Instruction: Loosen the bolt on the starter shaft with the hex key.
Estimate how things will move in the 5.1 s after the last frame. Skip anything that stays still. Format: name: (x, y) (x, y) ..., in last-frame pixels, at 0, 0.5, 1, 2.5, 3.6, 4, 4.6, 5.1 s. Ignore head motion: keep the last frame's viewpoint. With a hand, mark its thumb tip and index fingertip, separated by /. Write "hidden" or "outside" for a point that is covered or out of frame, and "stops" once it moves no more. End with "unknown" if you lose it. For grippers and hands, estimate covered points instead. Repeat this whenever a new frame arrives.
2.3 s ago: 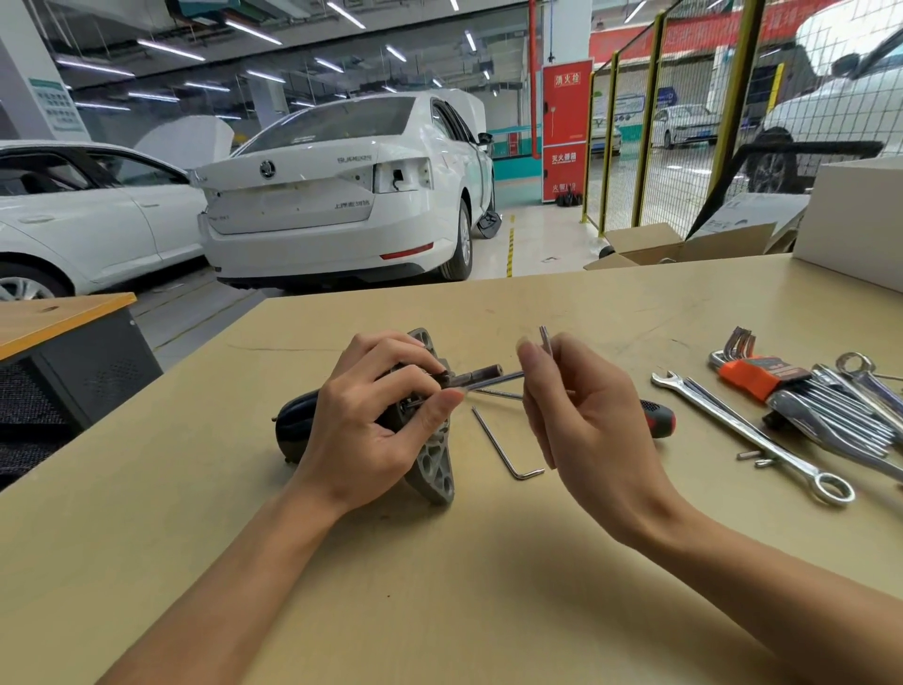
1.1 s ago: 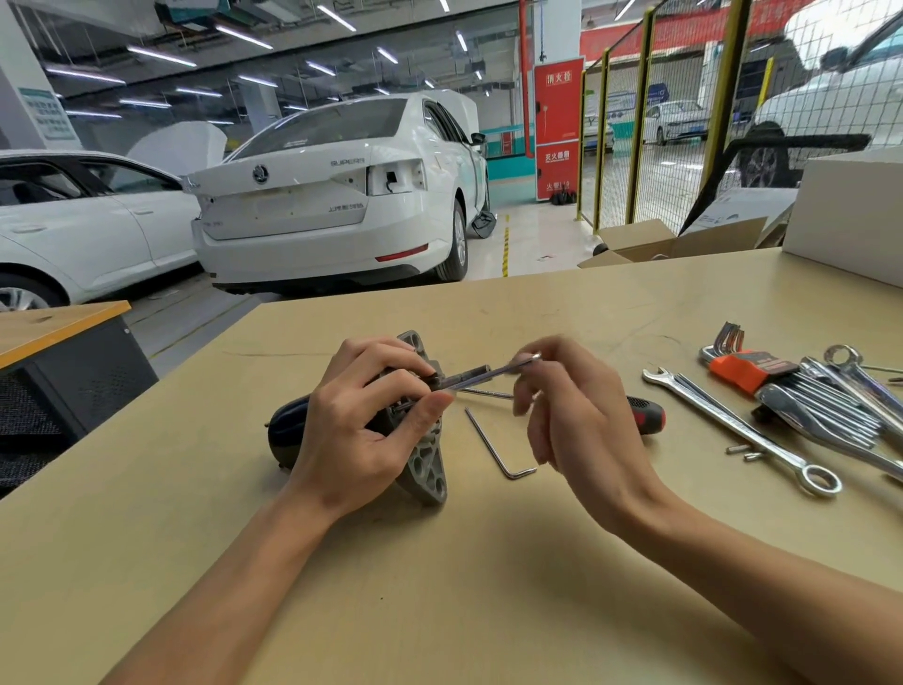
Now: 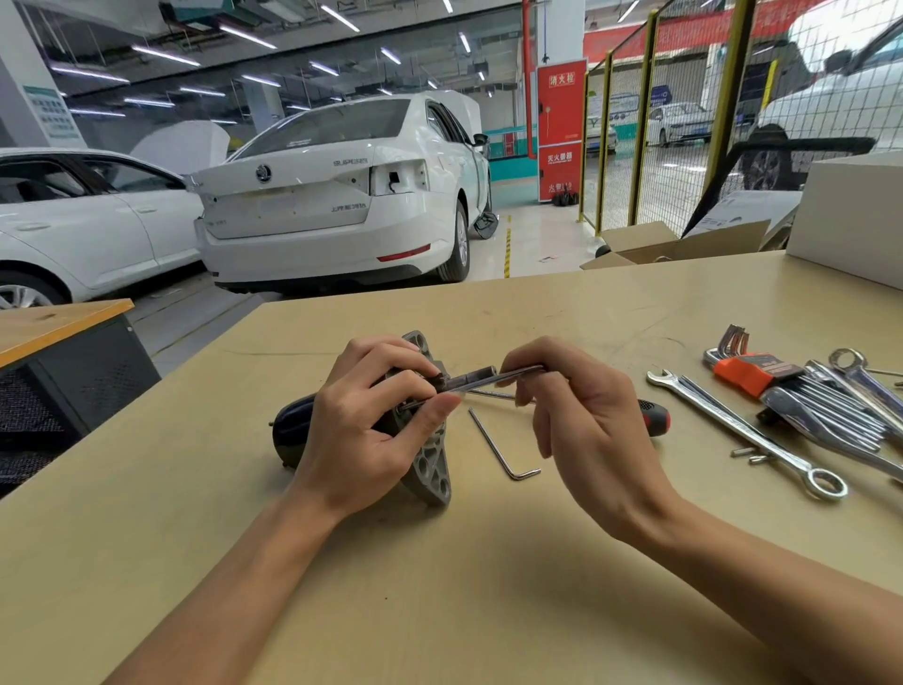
right hand: (532, 372)/(499, 388) (537, 326)/(527, 411) (503, 360)/(497, 388) (504, 360)/(495, 365) (527, 335)/(508, 385) (520, 339)/(501, 363) (540, 373)/(507, 394) (539, 329)/(534, 403)

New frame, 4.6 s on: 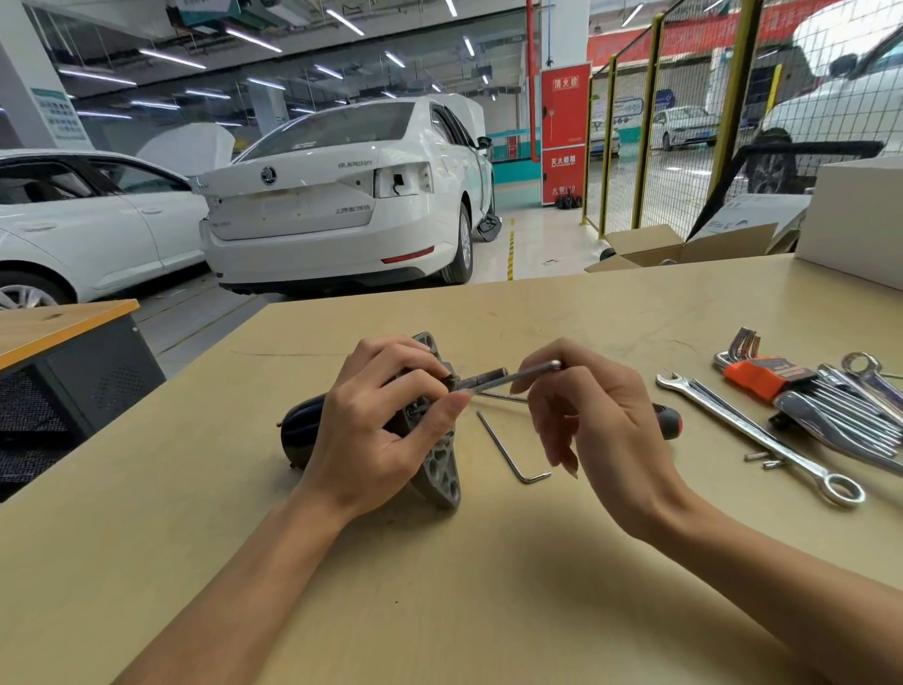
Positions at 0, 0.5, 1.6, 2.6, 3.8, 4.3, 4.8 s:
right hand: (552, 375)/(520, 396) (552, 330)/(547, 405) (527, 355)/(511, 379) (544, 349)/(524, 404) (550, 366)/(504, 370) (549, 360)/(528, 358) (553, 330)/(559, 415)

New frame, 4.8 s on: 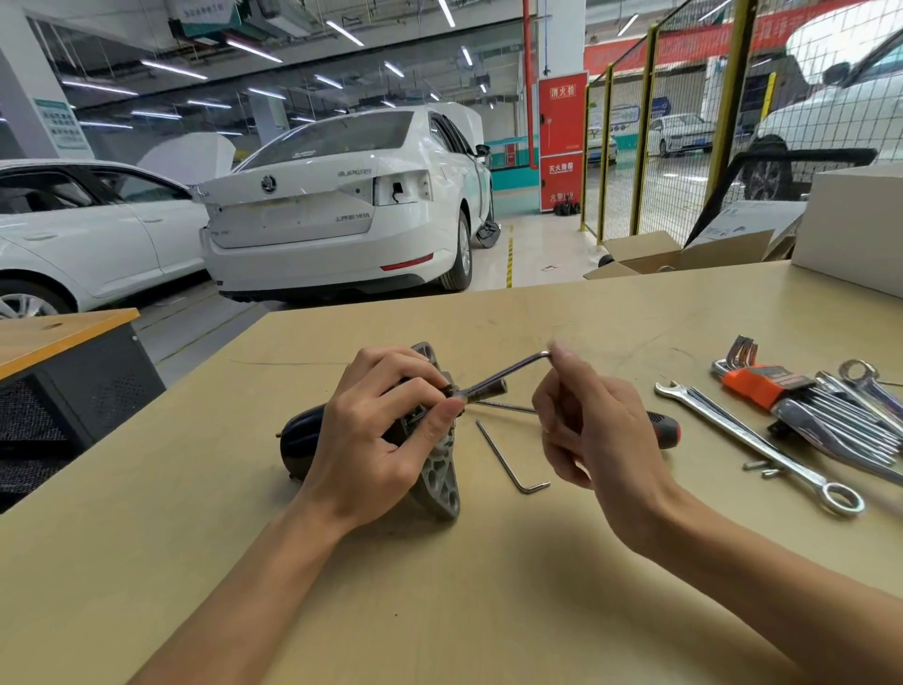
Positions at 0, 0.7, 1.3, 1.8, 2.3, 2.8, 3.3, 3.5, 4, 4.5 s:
large silver L-shaped hex key: (498, 376) (500, 394) (495, 387) (500, 384) (498, 383) (499, 385) (495, 380) (498, 382) (499, 385) (499, 399)
right hand: (550, 341)/(557, 426) (540, 353)/(528, 402) (544, 368)/(503, 374) (549, 381)/(506, 369) (530, 368)/(510, 362) (539, 376)/(510, 369) (532, 349)/(549, 371) (542, 338)/(562, 405) (530, 354)/(578, 421) (530, 377)/(573, 421)

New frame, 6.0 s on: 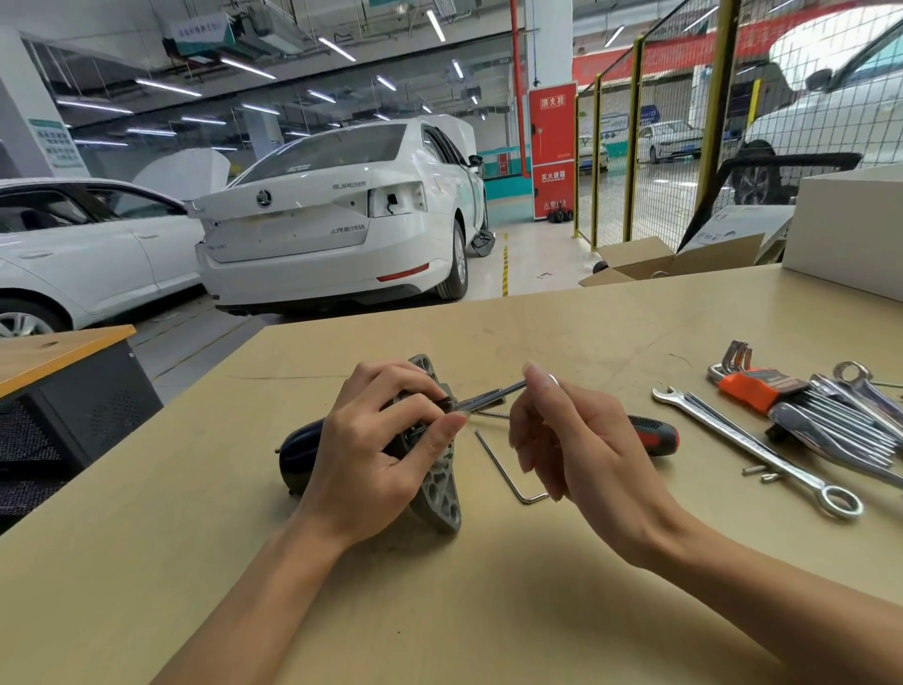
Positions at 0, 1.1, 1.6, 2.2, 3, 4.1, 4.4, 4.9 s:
right hand: (531, 362)/(516, 444) (543, 345)/(523, 438) (526, 371)/(519, 415) (548, 398)/(504, 403) (528, 362)/(557, 434) (525, 369)/(520, 411) (532, 356)/(523, 385) (535, 375)/(559, 420)

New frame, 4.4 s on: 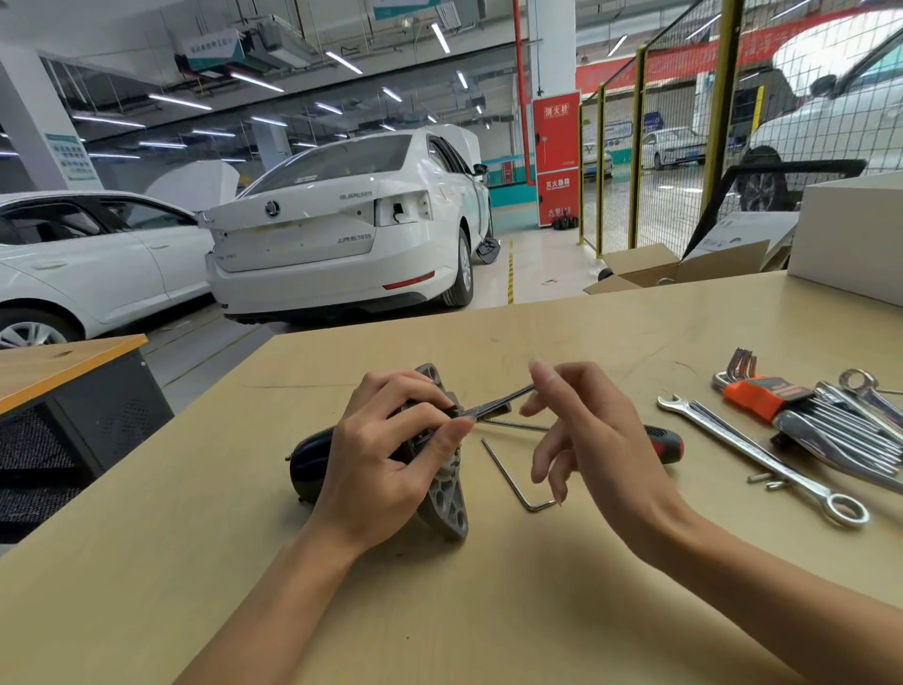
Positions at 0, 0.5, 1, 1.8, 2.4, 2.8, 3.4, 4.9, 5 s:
right hand: (535, 365)/(527, 393) (539, 383)/(563, 427) (526, 387)/(512, 401) (525, 379)/(512, 395) (533, 369)/(536, 444) (524, 384)/(516, 412) (540, 365)/(529, 435) (555, 349)/(531, 437) (549, 350)/(528, 433)

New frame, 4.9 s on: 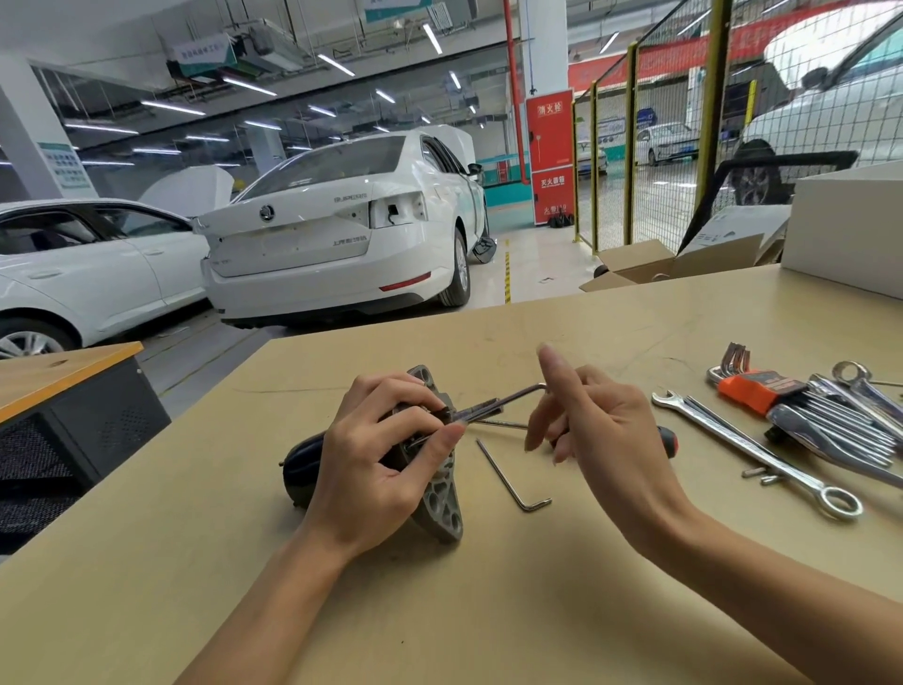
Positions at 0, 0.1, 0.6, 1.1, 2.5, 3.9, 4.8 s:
right hand: (545, 349)/(523, 438) (540, 350)/(521, 434) (510, 380)/(523, 427) (530, 365)/(510, 445) (535, 355)/(512, 427) (525, 369)/(501, 398) (529, 371)/(508, 417)

